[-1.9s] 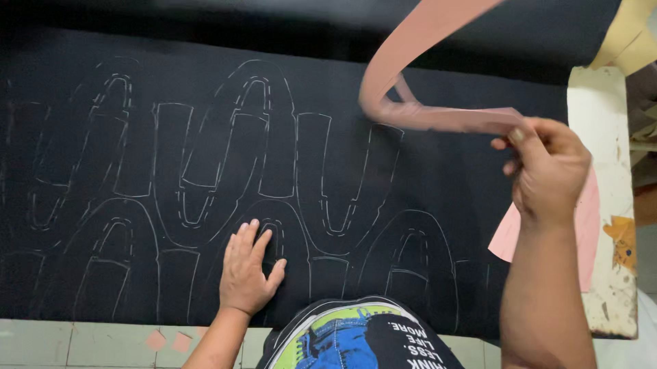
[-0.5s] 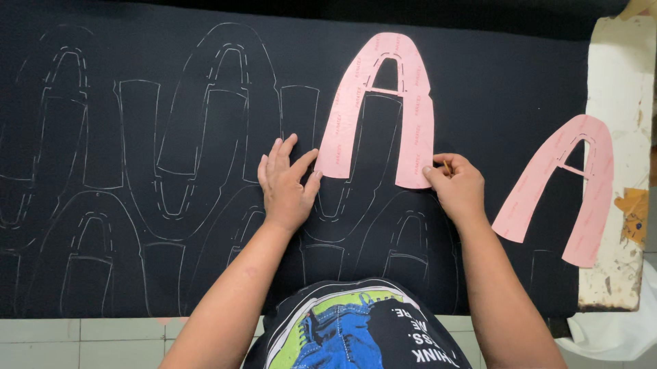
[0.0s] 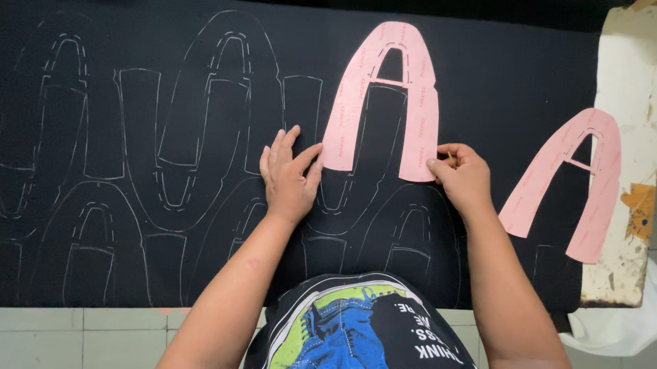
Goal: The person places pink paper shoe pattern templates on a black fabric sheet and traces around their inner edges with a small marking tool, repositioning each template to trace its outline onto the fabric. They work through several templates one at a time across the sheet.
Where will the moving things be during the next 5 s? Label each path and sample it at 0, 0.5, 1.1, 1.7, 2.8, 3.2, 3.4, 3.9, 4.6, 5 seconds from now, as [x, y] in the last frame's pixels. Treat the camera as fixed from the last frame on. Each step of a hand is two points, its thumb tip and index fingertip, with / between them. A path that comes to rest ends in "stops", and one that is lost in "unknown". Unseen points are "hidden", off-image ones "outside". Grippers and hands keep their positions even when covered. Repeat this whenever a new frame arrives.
left hand: [320, 166]/[319, 149] [304, 165]/[319, 154] [322, 167]/[320, 156] [322, 166]/[320, 155] [307, 162]/[317, 154] [328, 168]/[320, 153] stops
right hand: [429, 161]/[437, 150] [429, 161]/[436, 150] [431, 160]/[437, 150] [431, 161]/[437, 149] [429, 163]/[438, 145] [429, 164]/[438, 145] [426, 170]/[439, 144] [427, 181]/[437, 147] stops

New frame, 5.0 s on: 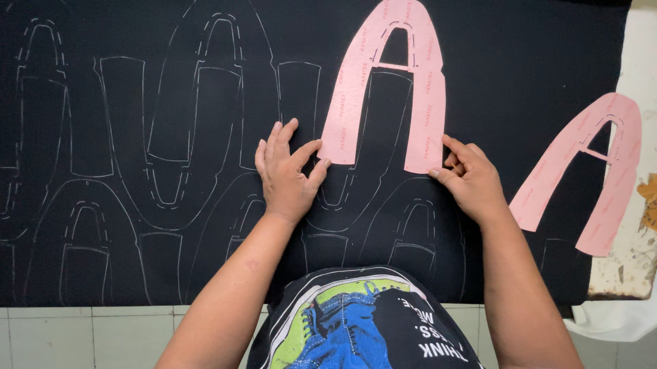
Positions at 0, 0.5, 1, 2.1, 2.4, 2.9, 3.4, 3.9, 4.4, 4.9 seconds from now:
left hand: [328, 162]/[320, 146] [326, 162]/[319, 145] [323, 160]/[319, 147] [326, 162]/[319, 145] [327, 161]/[319, 144] [326, 164]/[333, 146] [411, 165]/[393, 112] [401, 164]/[390, 126] [402, 151]/[392, 114] [402, 173]/[384, 123]
right hand: [431, 174]/[443, 139] [432, 175]/[442, 139] [432, 174]/[442, 139] [433, 176]/[442, 138] [433, 176]/[442, 138] [433, 175]/[441, 138] [439, 161]/[445, 134] [326, 132]/[325, 133] [312, 142]/[314, 142] [329, 97]/[327, 99]

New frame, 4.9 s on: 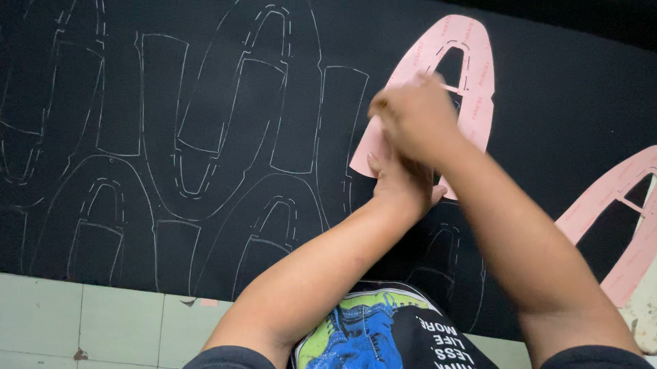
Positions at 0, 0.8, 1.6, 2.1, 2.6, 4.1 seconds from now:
thin gold marking tool: hidden hidden hidden [466, 8] [500, 41] [501, 211]
left hand: [434, 196]/[424, 142] [447, 194]/[429, 142] [441, 187]/[452, 126] [445, 188]/[456, 127] [446, 189]/[459, 127] [451, 193]/[464, 133]
right hand: [378, 111]/[375, 113] [364, 140]/[364, 139] [442, 8]/[443, 7] outside [512, 27]/[505, 35] [499, 209]/[496, 204]

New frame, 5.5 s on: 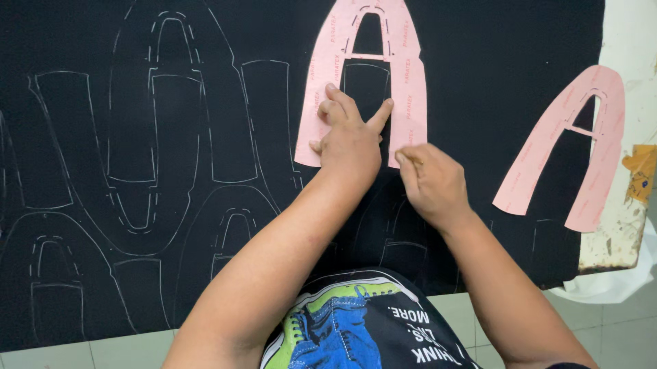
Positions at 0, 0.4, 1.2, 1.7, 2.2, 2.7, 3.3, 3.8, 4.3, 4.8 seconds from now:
thin gold marking tool: hidden [409, 151] [413, 60] [420, 66] [413, 57] [409, 57] [407, 32] [397, 14] outside [366, 16]
left hand: [381, 137]/[393, 104] [400, 166]/[354, 103] [396, 162]/[355, 102] [397, 161]/[358, 100] [395, 164]/[393, 107] stops
right hand: [399, 157]/[399, 155] [406, 149]/[404, 145] [400, 60]/[403, 59] [406, 67]/[405, 70] [404, 52]/[399, 56] [399, 54]/[397, 53] [396, 32]/[399, 35] [390, 14]/[392, 15] outside [359, 19]/[360, 28]

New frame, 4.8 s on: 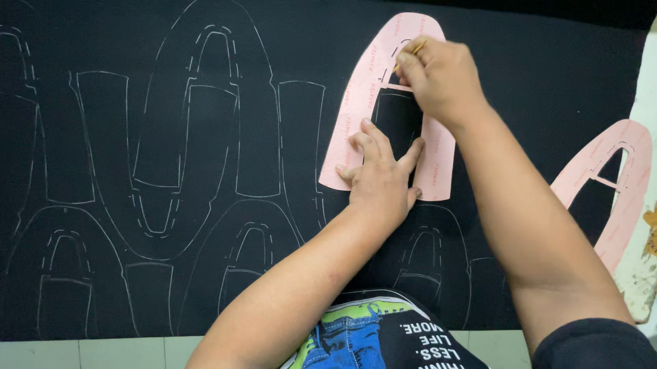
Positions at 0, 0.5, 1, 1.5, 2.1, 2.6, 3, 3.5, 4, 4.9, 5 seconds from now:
thin gold marking tool: [411, 53] [415, 59] [410, 83] [409, 85] [367, 165] [372, 190] [365, 195] [352, 203] [353, 208] [410, 64] [407, 64]
left hand: [418, 194]/[423, 139] [417, 195]/[423, 140] [417, 195]/[425, 136] [416, 196]/[424, 137] [347, 162]/[361, 123] [347, 166]/[361, 121] [345, 166]/[363, 115] [345, 168]/[361, 116] [345, 165]/[361, 113] [368, 133]/[367, 106] [365, 136]/[364, 110]
right hand: [403, 56]/[402, 64] [413, 57]/[407, 64] [405, 80]/[401, 82] [398, 83]/[396, 81] [376, 162]/[374, 155] [370, 192]/[369, 186] [372, 199]/[369, 193] [346, 204]/[345, 197] [334, 203]/[332, 195] [411, 63]/[405, 64] [401, 65]/[400, 65]

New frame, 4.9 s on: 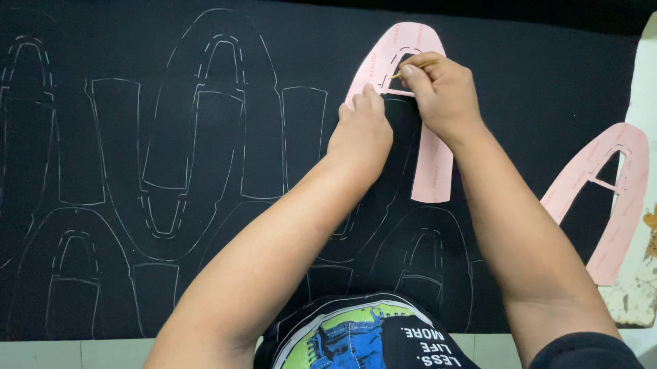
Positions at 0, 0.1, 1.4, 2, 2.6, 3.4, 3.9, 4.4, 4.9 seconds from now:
thin gold marking tool: [409, 70] [406, 70] [415, 39] [420, 38] [444, 40] [446, 56] [449, 76] [449, 85] [455, 90]
left hand: [369, 136]/[368, 110] [366, 139]/[365, 114] [368, 131]/[390, 85] [370, 133]/[378, 85] [369, 131]/[378, 88] [375, 126]/[379, 79] [371, 127]/[379, 84] [369, 128]/[382, 86] [365, 129]/[374, 104]
right hand: [409, 69]/[404, 69] [400, 70]/[400, 70] [412, 32]/[412, 34] [413, 28]/[414, 31] [434, 38]/[435, 40] [437, 55]/[435, 58] [443, 73]/[438, 74] [440, 82]/[436, 91] [450, 84]/[444, 87]

